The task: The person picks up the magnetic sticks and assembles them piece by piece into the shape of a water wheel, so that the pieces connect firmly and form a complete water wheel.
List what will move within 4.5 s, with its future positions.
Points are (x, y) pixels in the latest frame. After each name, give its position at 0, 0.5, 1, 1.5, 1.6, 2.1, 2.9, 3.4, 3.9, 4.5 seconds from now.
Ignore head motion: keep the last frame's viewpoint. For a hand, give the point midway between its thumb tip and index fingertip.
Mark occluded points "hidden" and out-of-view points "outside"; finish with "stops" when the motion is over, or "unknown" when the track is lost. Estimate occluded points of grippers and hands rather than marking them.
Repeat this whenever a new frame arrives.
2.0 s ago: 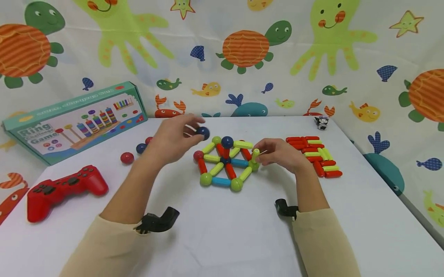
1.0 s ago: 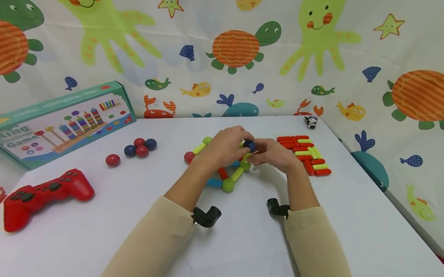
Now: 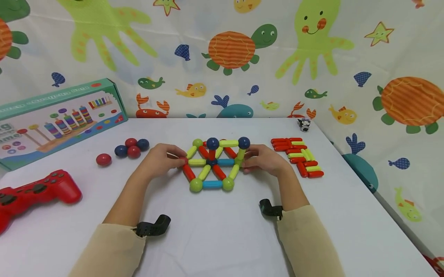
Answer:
dark blue magnetic ball: (244, 143) (236, 127) (233, 124) stops
red magnetic stick: (302, 169) (302, 169) (302, 169) (302, 169) (302, 169) (301, 169) (260, 152) (232, 142) stops
left hand: (182, 159) (186, 174) (200, 147) (215, 138) stops
right hand: (236, 159) (232, 145) (246, 138) (285, 152) (291, 157) (293, 170) (256, 153) (228, 143) (227, 143) (239, 139)

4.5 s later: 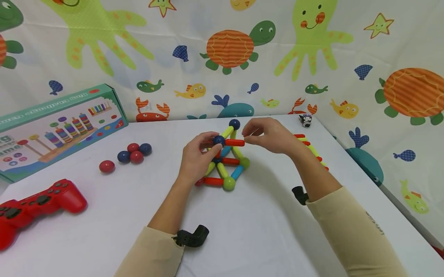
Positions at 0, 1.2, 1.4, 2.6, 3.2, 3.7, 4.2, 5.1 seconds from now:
red magnetic stick: hidden (319, 173) (312, 178) (249, 151) (246, 153) stops
red magnetic ball: (107, 166) (107, 166) (107, 166) (107, 166) (107, 166) (107, 166) (108, 166) (138, 133)
left hand: (216, 139) (215, 139) (215, 139) (215, 139) (211, 137) (127, 131) (99, 156) (134, 128)
right hand: (241, 139) (313, 173) (306, 180) (245, 150) (242, 154) stops

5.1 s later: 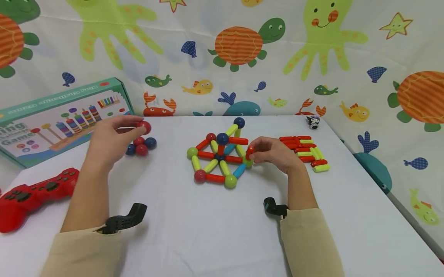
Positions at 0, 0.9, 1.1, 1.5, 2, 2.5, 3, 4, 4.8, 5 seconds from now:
dark blue magnetic ball: (239, 123) (239, 123) (239, 123) (239, 123) (239, 123) (239, 123) (237, 122) (218, 120) (209, 119) (209, 119)
red magnetic stick: (238, 141) (238, 141) (238, 141) (238, 141) (238, 141) (238, 141) (238, 140) (236, 133) (232, 130) (232, 130)
red magnetic stick: (250, 153) (250, 153) (250, 153) (250, 154) (250, 153) (250, 154) (251, 152) (244, 136) (236, 133) (236, 133)
red magnetic ball: (144, 128) (256, 131) (257, 136) (256, 143) (255, 143) (254, 143) (254, 141) (246, 125) (238, 121) (238, 121)
left hand: (139, 123) (256, 130) (259, 137) (256, 143) (253, 137) (197, 123) (188, 147) (192, 147) (223, 135) (224, 138)

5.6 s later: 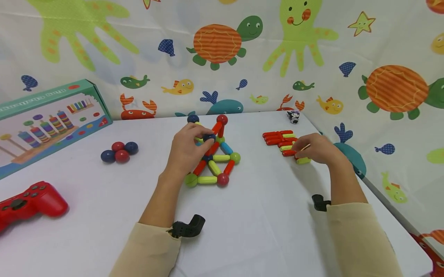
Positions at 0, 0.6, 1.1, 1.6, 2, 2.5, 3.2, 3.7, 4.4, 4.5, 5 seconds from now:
yellow-green magnetic stick: (303, 161) (302, 161) (298, 167) (281, 154) (243, 142) (223, 140) stops
right hand: (290, 153) (299, 162) (294, 169) (276, 156) (239, 143) (218, 142) (219, 139) (244, 136) (297, 150) (297, 153) (295, 164)

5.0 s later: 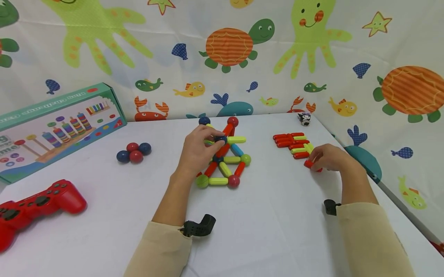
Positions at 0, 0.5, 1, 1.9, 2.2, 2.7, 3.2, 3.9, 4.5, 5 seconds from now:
red magnetic stick: (312, 165) (293, 156) (269, 142) (248, 150) (247, 150) (247, 151) (247, 151) (249, 151) (251, 151) hidden
dark blue magnetic ball: (123, 156) (123, 156) (123, 156) (123, 156) (123, 156) (123, 156) (123, 155) (123, 124) (249, 137) (251, 140)
left hand: (220, 139) (220, 139) (220, 139) (219, 139) (211, 136) (113, 135) (117, 153) (115, 120) (249, 138) (252, 142)
right hand: (307, 166) (287, 155) (264, 140) (243, 150) stops

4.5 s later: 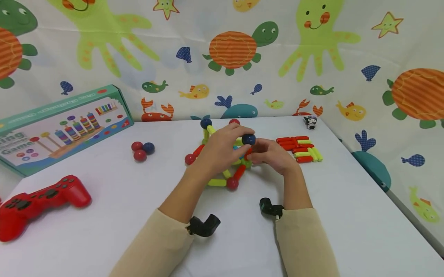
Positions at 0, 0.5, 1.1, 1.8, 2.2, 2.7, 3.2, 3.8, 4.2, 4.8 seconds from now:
dark blue magnetic ball: (206, 123) (206, 123) (206, 123) (206, 123) (205, 124) (205, 124) (203, 124) (194, 131) (193, 131) (192, 135)
red magnetic stick: (227, 132) (227, 132) (227, 132) (227, 132) (228, 133) (227, 132) (227, 131) (220, 130) (218, 128) (217, 128)
red magnetic ball: (234, 122) (234, 122) (234, 122) (234, 122) (234, 125) (233, 124) (230, 122) (219, 121) (215, 119) (210, 119)
yellow-green magnetic stick: (239, 142) (239, 142) (239, 142) (239, 142) (236, 144) (237, 142) (237, 140) (235, 135) (234, 132) (232, 129)
red magnetic stick: (248, 153) hidden hidden (248, 154) (248, 155) (249, 153) (249, 150) (244, 141) (241, 137) (237, 132)
dark blue magnetic ball: (248, 139) (252, 143) (251, 143) (252, 143) (251, 144) (253, 141) (252, 138) (246, 130) (243, 126) (238, 121)
left hand: (248, 140) (252, 144) (249, 141) (184, 142) (188, 155) (189, 157) (189, 160) (190, 141) stops
right hand: (242, 152) (243, 151) (243, 152) (242, 159) (242, 160) (242, 158) (245, 155) (242, 162) (242, 162) (267, 146)

